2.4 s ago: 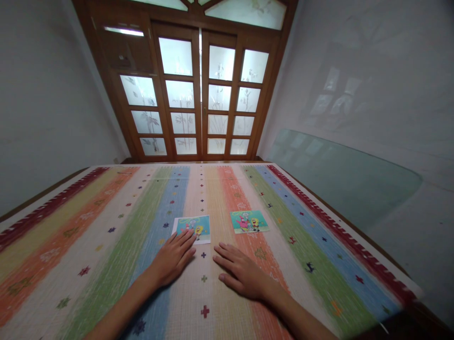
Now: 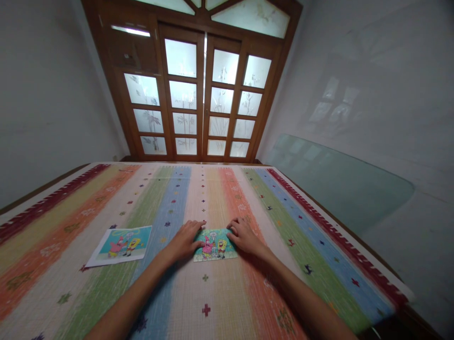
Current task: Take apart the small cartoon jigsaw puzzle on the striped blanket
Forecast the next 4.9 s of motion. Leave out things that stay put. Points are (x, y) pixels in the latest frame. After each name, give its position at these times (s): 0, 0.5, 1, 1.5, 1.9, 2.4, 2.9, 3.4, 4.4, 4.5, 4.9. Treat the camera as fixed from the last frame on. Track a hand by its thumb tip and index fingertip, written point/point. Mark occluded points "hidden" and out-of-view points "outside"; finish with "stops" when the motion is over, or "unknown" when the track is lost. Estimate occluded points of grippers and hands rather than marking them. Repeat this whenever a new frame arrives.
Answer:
small cartoon jigsaw puzzle: (215, 245) (216, 246) (215, 247) (215, 247) (215, 248) (213, 248) (210, 249) (209, 247) (206, 238) (206, 238) (203, 241)
left hand: (203, 243)/(208, 225) (202, 245)/(208, 239) (201, 239)/(201, 240) (201, 231)/(201, 236) (208, 252)/(211, 236) (207, 252)/(209, 226) (205, 242)/(207, 236) (208, 234)/(211, 232) (203, 223)/(204, 223) (203, 226)/(204, 225) (202, 221)/(199, 218)
right hand: (229, 234)/(228, 232) (232, 238)/(230, 237) (229, 236)/(228, 234) (226, 229)/(223, 229) (227, 242)/(221, 228) (220, 238)/(215, 225) (214, 237)/(213, 230) (212, 233)/(212, 233) (206, 228)/(208, 226) (209, 227)/(208, 225) (205, 233)/(201, 226)

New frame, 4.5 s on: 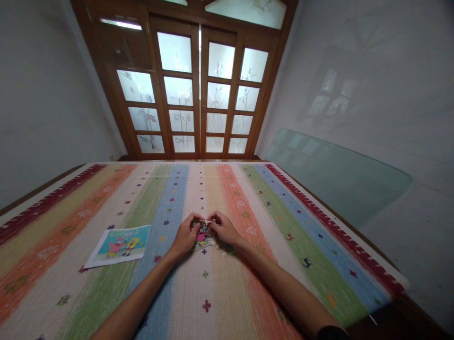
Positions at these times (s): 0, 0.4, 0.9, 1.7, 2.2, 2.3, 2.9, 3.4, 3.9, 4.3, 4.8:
left hand: (201, 223)/(202, 223) (201, 219)/(198, 216) (198, 224)/(200, 222) (200, 244)/(201, 241) (194, 236)/(200, 227) (197, 246)/(201, 230) (199, 246)/(203, 243) (203, 244)/(205, 232) (201, 249)/(198, 228) (201, 239)/(208, 226) (202, 232)/(204, 220)
right hand: (208, 225)/(207, 223) (204, 231)/(200, 224) (202, 242)/(198, 232) (203, 252)/(200, 238) (208, 236)/(204, 233) (208, 237)/(203, 231) (205, 249)/(206, 243) (207, 234)/(207, 236) (217, 249)/(211, 228) (214, 244)/(209, 236) (207, 239)/(202, 233)

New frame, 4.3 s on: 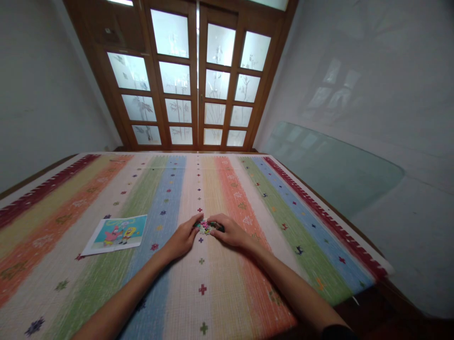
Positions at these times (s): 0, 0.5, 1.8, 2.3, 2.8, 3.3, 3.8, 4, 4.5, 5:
left hand: (198, 228)/(204, 216) (199, 221)/(201, 210) (187, 221)/(193, 220) (190, 229)/(194, 221) (183, 230)/(188, 221) (185, 236)/(190, 226) (184, 230)/(190, 229) (191, 234)/(195, 222) (195, 226)/(202, 219) (206, 237)/(209, 219)
right hand: (210, 233)/(206, 225) (203, 228)/(199, 223) (209, 223)/(202, 222) (206, 231)/(201, 227) (213, 232)/(204, 222) (214, 234)/(210, 231) (211, 228)/(204, 222) (213, 240)/(206, 226) (209, 223)/(204, 221) (218, 231)/(214, 232)

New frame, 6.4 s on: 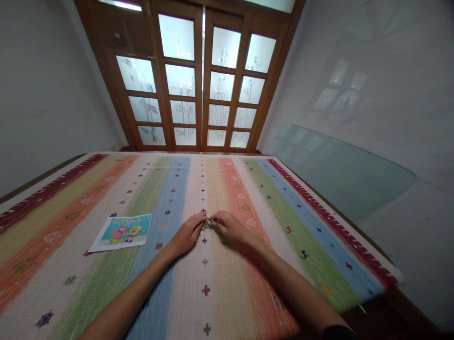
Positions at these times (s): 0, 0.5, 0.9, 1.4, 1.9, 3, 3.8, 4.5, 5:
small cartoon jigsaw puzzle: (209, 225) (212, 228) (214, 227) (208, 228) (208, 228) (210, 228) (205, 225) (208, 225) (199, 223)
left hand: (202, 224)/(210, 219) (214, 237)/(212, 216) (208, 226)/(211, 215) (224, 241)/(226, 233) (221, 239)/(226, 235) (200, 224)/(208, 221) (205, 233)/(203, 214) (222, 231)/(222, 215) (209, 219)/(213, 217)
right hand: (212, 225)/(207, 225) (221, 227)/(217, 228) (227, 233)/(221, 223) (230, 234)/(226, 229) (229, 235)/(228, 235) (220, 224)/(216, 227) (212, 228)/(212, 223) (236, 210)/(231, 209) (235, 212)/(231, 213)

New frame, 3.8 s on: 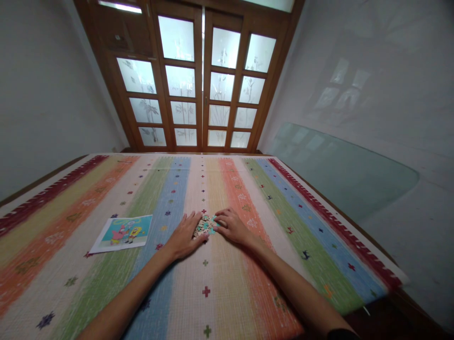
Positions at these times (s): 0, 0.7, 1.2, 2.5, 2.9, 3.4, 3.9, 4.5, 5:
small cartoon jigsaw puzzle: (206, 226) (208, 225) (199, 223) (184, 211) (180, 210) (177, 210) (175, 209) stops
left hand: (206, 234)/(203, 214) (223, 232)/(222, 216) (209, 220)/(214, 218) (199, 210)/(192, 200) (191, 207)/(187, 200) (187, 206)/(186, 200) (188, 208)/(188, 202) (186, 208)/(187, 203) (184, 207)/(187, 203)
right hand: (213, 228)/(213, 224) (236, 211)/(231, 209) (235, 213)/(231, 213) (231, 216)/(230, 221) stops

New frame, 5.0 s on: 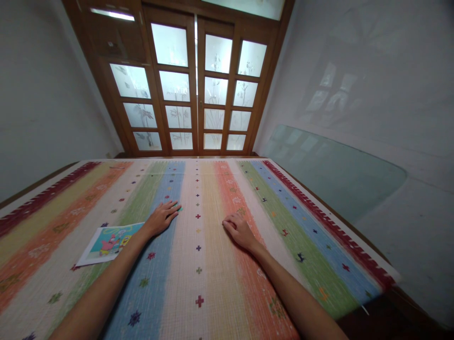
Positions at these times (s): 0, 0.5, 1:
left hand: (178, 212)/(181, 208) (155, 189)/(165, 200) (146, 195)/(143, 191)

